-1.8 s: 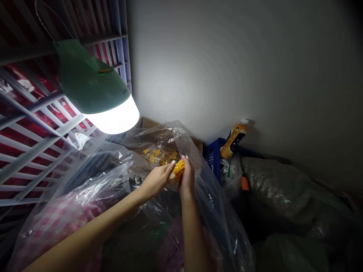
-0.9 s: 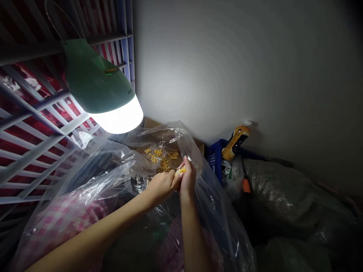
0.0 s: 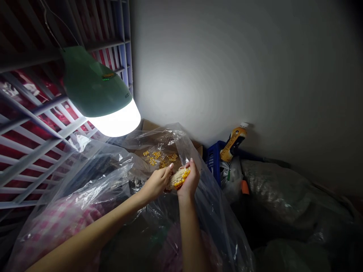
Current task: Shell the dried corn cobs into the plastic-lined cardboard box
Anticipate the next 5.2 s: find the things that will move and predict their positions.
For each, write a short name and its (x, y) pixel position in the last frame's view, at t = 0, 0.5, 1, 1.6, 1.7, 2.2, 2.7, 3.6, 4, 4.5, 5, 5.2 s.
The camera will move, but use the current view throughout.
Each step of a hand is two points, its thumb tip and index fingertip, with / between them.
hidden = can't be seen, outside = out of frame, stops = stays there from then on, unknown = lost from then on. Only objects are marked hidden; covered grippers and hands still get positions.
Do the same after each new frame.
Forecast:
dried corn cob: (179, 178) (161, 168) (158, 175) (159, 174) (160, 177) (158, 176) (161, 174) (163, 177) (160, 173) (161, 172) (166, 177) (165, 178)
left hand: (173, 166)/(174, 179) (160, 145)/(160, 154) (167, 154)/(167, 158) (165, 156)/(164, 160) (167, 156)/(168, 160) (163, 157)/(163, 161) (161, 154)/(163, 158) (163, 155)/(163, 160) (161, 154)/(160, 160) (160, 156)/(162, 161) (166, 162)/(165, 171) (166, 161)/(167, 169)
right hand: (193, 160)/(189, 169) (167, 164)/(161, 169) (167, 165)/(152, 172) (166, 165)/(155, 175) (171, 161)/(158, 172) (163, 165)/(156, 173) (177, 162)/(164, 166) unknown

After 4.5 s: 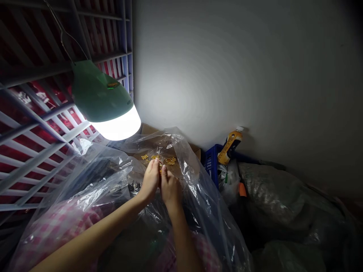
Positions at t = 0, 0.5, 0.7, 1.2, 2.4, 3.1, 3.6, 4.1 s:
dried corn cob: (160, 175) (165, 180) (165, 180) (158, 173) (162, 181) (164, 184) (166, 179) (173, 172)
left hand: (159, 159)/(162, 164) (165, 165)/(164, 174) (166, 163)/(166, 171) (155, 155)/(159, 162) (161, 161)/(166, 169) (163, 163)/(167, 170) (166, 159)/(169, 166) (173, 171)/(169, 177)
right hand: (166, 166)/(160, 168) (173, 168)/(160, 177) (174, 168)/(160, 175) (168, 167)/(156, 170) (167, 174)/(159, 179) (164, 179)/(162, 190) (168, 175)/(165, 185) (182, 163)/(169, 166)

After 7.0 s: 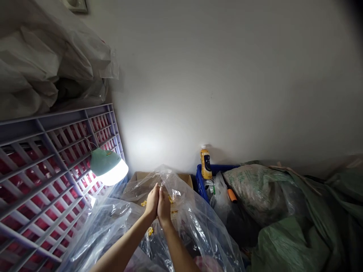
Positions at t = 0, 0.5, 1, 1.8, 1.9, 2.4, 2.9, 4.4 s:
left hand: (159, 184)/(162, 192) (156, 183)/(159, 192) (151, 182)/(157, 192) (154, 184)/(160, 192) (155, 183)/(161, 192) (154, 185)/(160, 194) (151, 185)/(162, 191) (155, 184)/(166, 192)
right hand: (162, 188)/(156, 192) (169, 187)/(155, 195) (157, 191)/(154, 195) (165, 187)/(155, 196) (167, 186)/(157, 194) (168, 186)/(158, 196) (162, 189)/(153, 198) (160, 189)/(154, 195)

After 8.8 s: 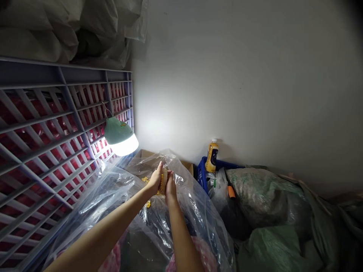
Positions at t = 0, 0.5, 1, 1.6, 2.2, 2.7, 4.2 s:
dried corn cob: (164, 180) (154, 175) (160, 180) (161, 181) (159, 177) (155, 172) (157, 167)
left hand: (162, 162)/(171, 171) (149, 161)/(157, 168) (158, 160)/(165, 171) (159, 163)/(168, 173) (154, 161)/(162, 167) (148, 159)/(158, 164) (146, 157)/(154, 160)

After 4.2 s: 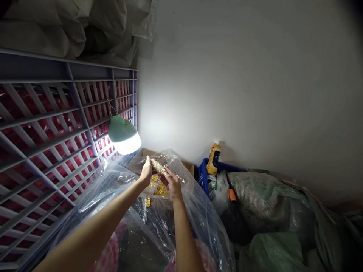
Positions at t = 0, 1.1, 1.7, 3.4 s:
left hand: (149, 156)/(157, 160) (152, 155)/(156, 159) (159, 159)/(160, 158) (157, 159)/(159, 162)
right hand: (166, 173)/(164, 166) (164, 174)/(165, 169) (171, 176)/(170, 171) (169, 180)/(167, 174)

